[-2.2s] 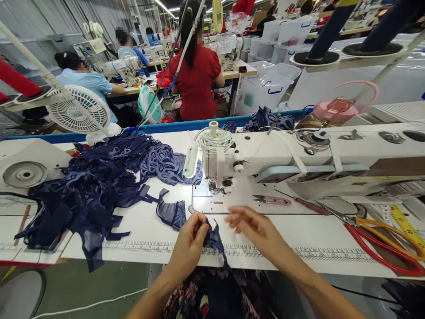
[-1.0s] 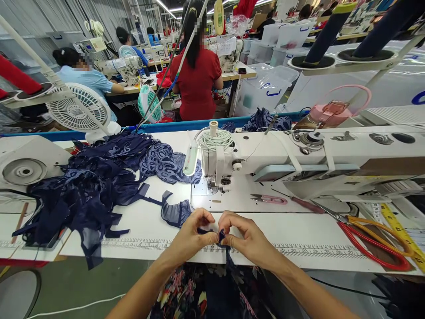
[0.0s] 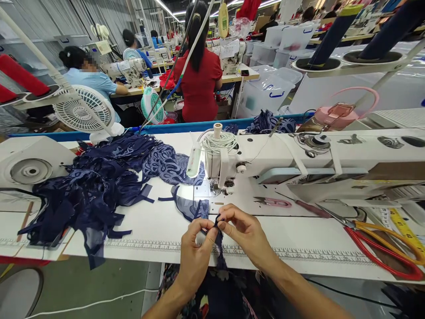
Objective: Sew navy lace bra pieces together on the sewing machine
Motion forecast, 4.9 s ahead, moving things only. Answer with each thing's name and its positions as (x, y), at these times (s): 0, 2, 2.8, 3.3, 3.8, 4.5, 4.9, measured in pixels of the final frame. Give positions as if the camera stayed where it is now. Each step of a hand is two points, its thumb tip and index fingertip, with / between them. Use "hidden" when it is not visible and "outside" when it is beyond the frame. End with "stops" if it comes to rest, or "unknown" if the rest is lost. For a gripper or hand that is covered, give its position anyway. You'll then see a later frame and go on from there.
navy mesh bra band: (210, 222) (209, 217) (207, 218) (203, 219) (205, 218) (220, 208) (222, 210)
red and yellow handled scissors: (369, 236) (320, 251) (251, 239) (299, 232) (355, 224) stops
left hand: (213, 227)/(214, 231) (213, 223)/(212, 229) (213, 225)/(210, 230) (197, 219)/(201, 226) (203, 211)/(202, 219) (154, 206)/(168, 199) (183, 221)/(183, 201)
right hand: (220, 223)/(220, 225) (300, 259)/(303, 255) (237, 241)/(249, 239) unknown

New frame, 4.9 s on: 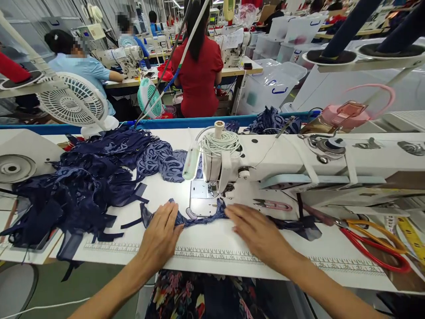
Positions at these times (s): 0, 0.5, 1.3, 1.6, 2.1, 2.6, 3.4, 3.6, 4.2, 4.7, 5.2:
navy mesh bra band: (220, 214) (221, 217) (222, 222) (222, 219) (242, 198) (237, 197) (235, 206) (231, 212) (242, 202) stops
navy lace bra cup pair: (169, 164) (169, 164) (169, 164) (169, 164) (169, 164) (169, 164) (150, 162) (114, 150) (154, 215) (166, 222) (173, 216)
left hand: (179, 224)/(179, 204) (202, 228)/(203, 202) (218, 229)/(218, 202) (216, 219)/(214, 198) (210, 219)/(209, 198) (180, 197)/(184, 191) (119, 129)/(124, 135) (44, 92)/(63, 98) (202, 216)/(202, 213) (190, 215)/(190, 215) (185, 196)/(192, 196)
right hand: (240, 224)/(229, 211) (228, 218)/(219, 208) (219, 213)/(213, 197) (223, 199)/(224, 202) (216, 212)/(216, 213) (216, 211)/(214, 213) (173, 219)/(169, 222) (152, 207)/(150, 205) (197, 217)/(196, 214) (204, 215)/(206, 219) (199, 232)/(200, 242)

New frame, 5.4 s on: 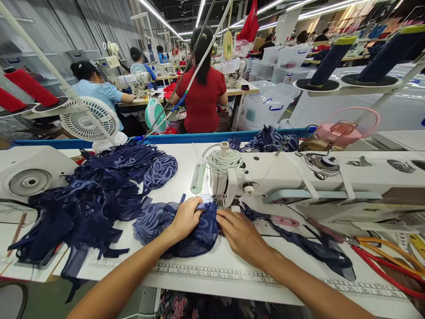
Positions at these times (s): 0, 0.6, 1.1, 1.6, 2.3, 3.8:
navy mesh bra band: (250, 214) (248, 218) (249, 217) (256, 223) (262, 226) (253, 219)
navy lace bra cup pair: (179, 229) (179, 234) (179, 233) (175, 233) (176, 221) (177, 219)
left hand: (200, 208)/(203, 210) (209, 215)/(207, 215) (211, 211)/(207, 216) (213, 225)/(217, 211) (214, 220)/(217, 210) (212, 247)/(215, 228)
right hand: (225, 226)/(215, 225) (222, 236)/(215, 230) (223, 236)/(216, 230) (224, 224)/(217, 212) (228, 220)/(229, 224) (226, 240)/(220, 230)

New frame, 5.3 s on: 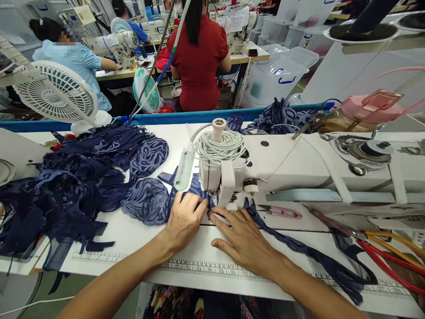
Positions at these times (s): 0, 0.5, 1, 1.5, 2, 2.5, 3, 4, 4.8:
navy mesh bra band: (254, 214) (267, 245) (292, 264) (229, 254) (219, 249) (218, 243) (216, 236) (211, 238) (209, 241)
left hand: (200, 205)/(210, 200) (202, 209)/(210, 207) (204, 201)/(208, 200) (190, 203)/(204, 200) (203, 208)/(207, 209) (203, 208)/(210, 203) (189, 204)/(200, 203) (200, 213)/(208, 208) (200, 213)/(208, 209)
right hand: (211, 237)/(209, 214) (211, 243)/(211, 220) (211, 239)/(209, 213) (252, 263)/(225, 247) (231, 233)/(206, 226) (232, 230)/(208, 224) (252, 238)/(221, 228) (232, 233)/(211, 227) (226, 240)/(210, 229)

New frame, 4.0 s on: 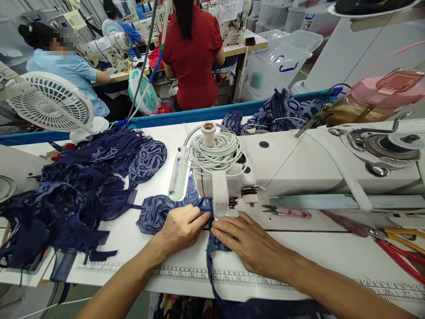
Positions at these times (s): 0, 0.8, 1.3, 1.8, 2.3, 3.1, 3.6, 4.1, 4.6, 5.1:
navy mesh bra band: (214, 245) (212, 249) (212, 246) (211, 255) (213, 263) (218, 258) (212, 263) (212, 266) (144, 239) (148, 237)
navy lace bra cup pair: (173, 211) (172, 212) (169, 214) (169, 208) (172, 211) (171, 208) (171, 215) (171, 221) (164, 198) (170, 201)
left hand: (201, 219)/(210, 214) (201, 219)/(210, 214) (201, 217)/(212, 213) (202, 207)/(209, 204) (201, 211)/(206, 214) (192, 209)/(201, 211) (202, 215)/(210, 214) (204, 220)/(210, 205) (198, 207)/(199, 198) (198, 212)/(208, 211)
right hand: (236, 239)/(213, 233) (229, 247)/(212, 235) (234, 241)/(213, 233) (232, 230)/(210, 217) (232, 237)/(210, 230) (226, 238)/(211, 221) (219, 254)/(209, 227) (218, 242)/(212, 219) (220, 232)/(211, 213) (219, 243)/(212, 224)

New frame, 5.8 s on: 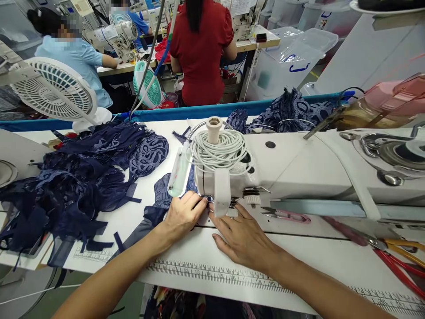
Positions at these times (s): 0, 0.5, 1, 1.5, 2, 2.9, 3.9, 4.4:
navy lace bra cup pair: (169, 189) (173, 198) (168, 189) stops
left hand: (199, 204)/(206, 200) (199, 212)/(201, 214) (200, 202)/(192, 197) (201, 197)/(201, 204) (203, 199)/(205, 205) (201, 203)/(205, 207) (201, 198)/(203, 201) (197, 201)/(205, 201)
right hand: (216, 233)/(209, 215) (221, 204)/(208, 201) unknown

